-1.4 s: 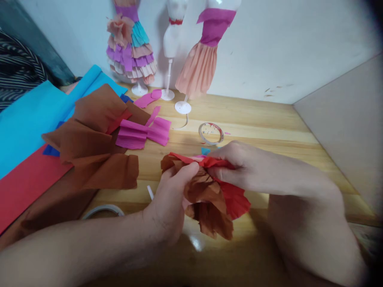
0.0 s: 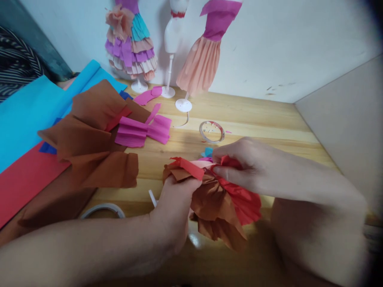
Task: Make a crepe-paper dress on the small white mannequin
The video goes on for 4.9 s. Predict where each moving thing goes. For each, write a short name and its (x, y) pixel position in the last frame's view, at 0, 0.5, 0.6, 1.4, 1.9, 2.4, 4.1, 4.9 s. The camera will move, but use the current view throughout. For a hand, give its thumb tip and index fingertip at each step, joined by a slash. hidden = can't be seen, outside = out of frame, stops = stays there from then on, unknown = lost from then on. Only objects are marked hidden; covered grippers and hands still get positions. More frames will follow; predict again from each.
white mannequin in turquoise-topped tiered crepe-paper dress: (212, 188) (210, 185) (209, 185) (208, 183) (204, 182) (202, 182) (205, 142) (218, 121)
left hand: (211, 176)/(206, 164) (206, 174)/(210, 170) (206, 172)/(212, 169) (206, 178)/(212, 174) (206, 163)/(204, 175) unknown
right hand: (218, 171)/(225, 183) (210, 173)/(219, 181) (210, 172)/(216, 181) (207, 169)/(214, 177) (204, 166)/(213, 175) (205, 167)/(209, 170) unknown

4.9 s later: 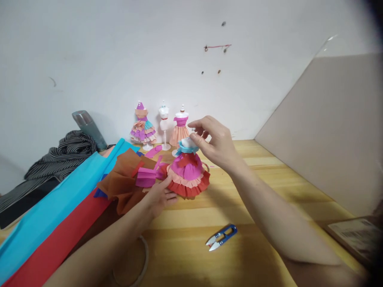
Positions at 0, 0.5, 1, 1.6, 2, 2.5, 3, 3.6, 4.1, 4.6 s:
left hand: (173, 175)/(177, 180) (166, 172)/(174, 176) (182, 177)/(180, 176) (176, 176)/(173, 170) (183, 176)/(179, 171) (179, 172)/(175, 168) (186, 180)/(175, 167) (185, 183)/(178, 168) (187, 178)/(176, 164) (181, 178)/(174, 167)
right hand: (193, 134)/(188, 131) (215, 152)/(218, 144) (203, 170)/(206, 161) (209, 171)/(209, 162) (199, 176)/(208, 162) (200, 177)/(208, 161) (209, 172)/(204, 168) (195, 180)/(197, 172) (199, 179)/(196, 172) (199, 179)/(198, 172)

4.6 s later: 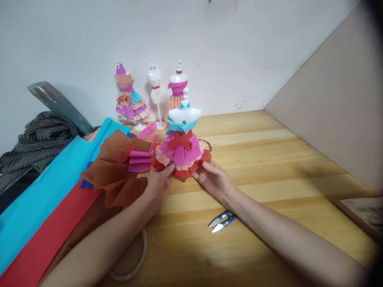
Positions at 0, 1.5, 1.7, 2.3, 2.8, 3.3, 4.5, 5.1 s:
white mannequin in turquoise-topped tiered crepe-paper dress: (181, 144) (200, 154) (203, 154) (203, 154) (204, 153) (203, 153) (202, 166) (205, 149)
left hand: (178, 162)/(168, 150) (175, 165)/(177, 159) (164, 157)/(179, 156) (171, 166)/(168, 167) (176, 168)/(171, 166) (176, 162)/(180, 164) (182, 156)/(174, 157) (186, 154)/(175, 137)
right hand: (200, 162)/(198, 154) (206, 146)/(204, 132) (211, 144)/(209, 129) (210, 148)/(208, 134) (204, 143)/(204, 132) (207, 147)/(208, 133) (209, 186)/(238, 134) (196, 138)/(192, 125)

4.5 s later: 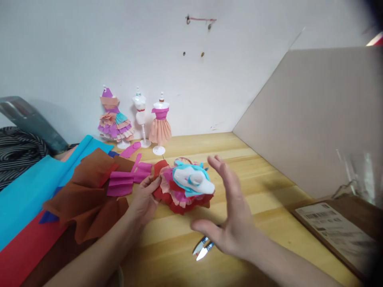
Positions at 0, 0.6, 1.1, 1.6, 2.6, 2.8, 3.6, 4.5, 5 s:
white mannequin in turquoise-topped tiered crepe-paper dress: (184, 186) (185, 170) (185, 174) (175, 168) (175, 176) (173, 172) (192, 151) (184, 162) (180, 164)
left hand: (165, 177)/(157, 178) (168, 176)/(158, 160) (196, 145)/(188, 136) (181, 132)/(176, 134) (187, 140)/(191, 143) (178, 137)/(180, 119) (184, 198)/(179, 199) (156, 169)/(161, 170) (162, 174)/(165, 177)
right hand: (190, 207)/(209, 158) (177, 161)/(173, 147) (173, 154)/(172, 138) (194, 159)/(182, 134) (198, 147)/(180, 134) (176, 141)/(176, 136) (205, 122)/(209, 129) (196, 132)/(200, 130) (193, 135)/(196, 133)

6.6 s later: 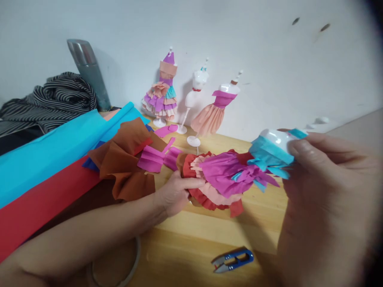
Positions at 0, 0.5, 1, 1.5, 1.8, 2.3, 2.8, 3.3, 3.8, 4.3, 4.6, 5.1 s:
white mannequin in turquoise-topped tiered crepe-paper dress: (236, 171) (235, 173) (240, 167) (239, 166) (238, 165) (229, 164) (219, 164) stops
left hand: (211, 181)/(212, 163) (189, 159)/(202, 163) (209, 179)/(205, 175) (212, 183)/(208, 174) (211, 182)/(207, 170) (206, 179)/(203, 172) (205, 178)/(200, 164) (205, 175)/(200, 163) (206, 173)/(199, 163) (204, 171)/(198, 159) (202, 170)/(197, 160) (198, 168)/(197, 163)
right hand: (280, 144)/(286, 136) (277, 146)/(292, 138) (289, 136)/(300, 129) (286, 135)/(281, 127) (288, 133)/(281, 130) (279, 145)/(272, 118) (269, 169)/(263, 171) (236, 189)/(231, 199) (226, 197)/(223, 196) (235, 208)/(229, 207) (232, 206)/(228, 214) (224, 205)/(225, 211)

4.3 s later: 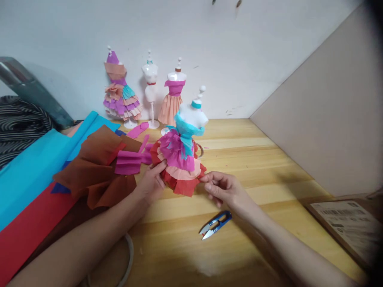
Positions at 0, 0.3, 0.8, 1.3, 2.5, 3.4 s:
left hand: (172, 161)/(168, 151) (171, 161)/(167, 152) (168, 160)/(168, 155) (168, 163)/(172, 159) (195, 183)/(188, 184) (196, 176)/(184, 170)
right hand: (201, 183)/(202, 184) (198, 183)/(201, 190) (193, 184)/(198, 188) (192, 185)/(198, 186) (197, 181)/(204, 184) (200, 171)/(199, 177)

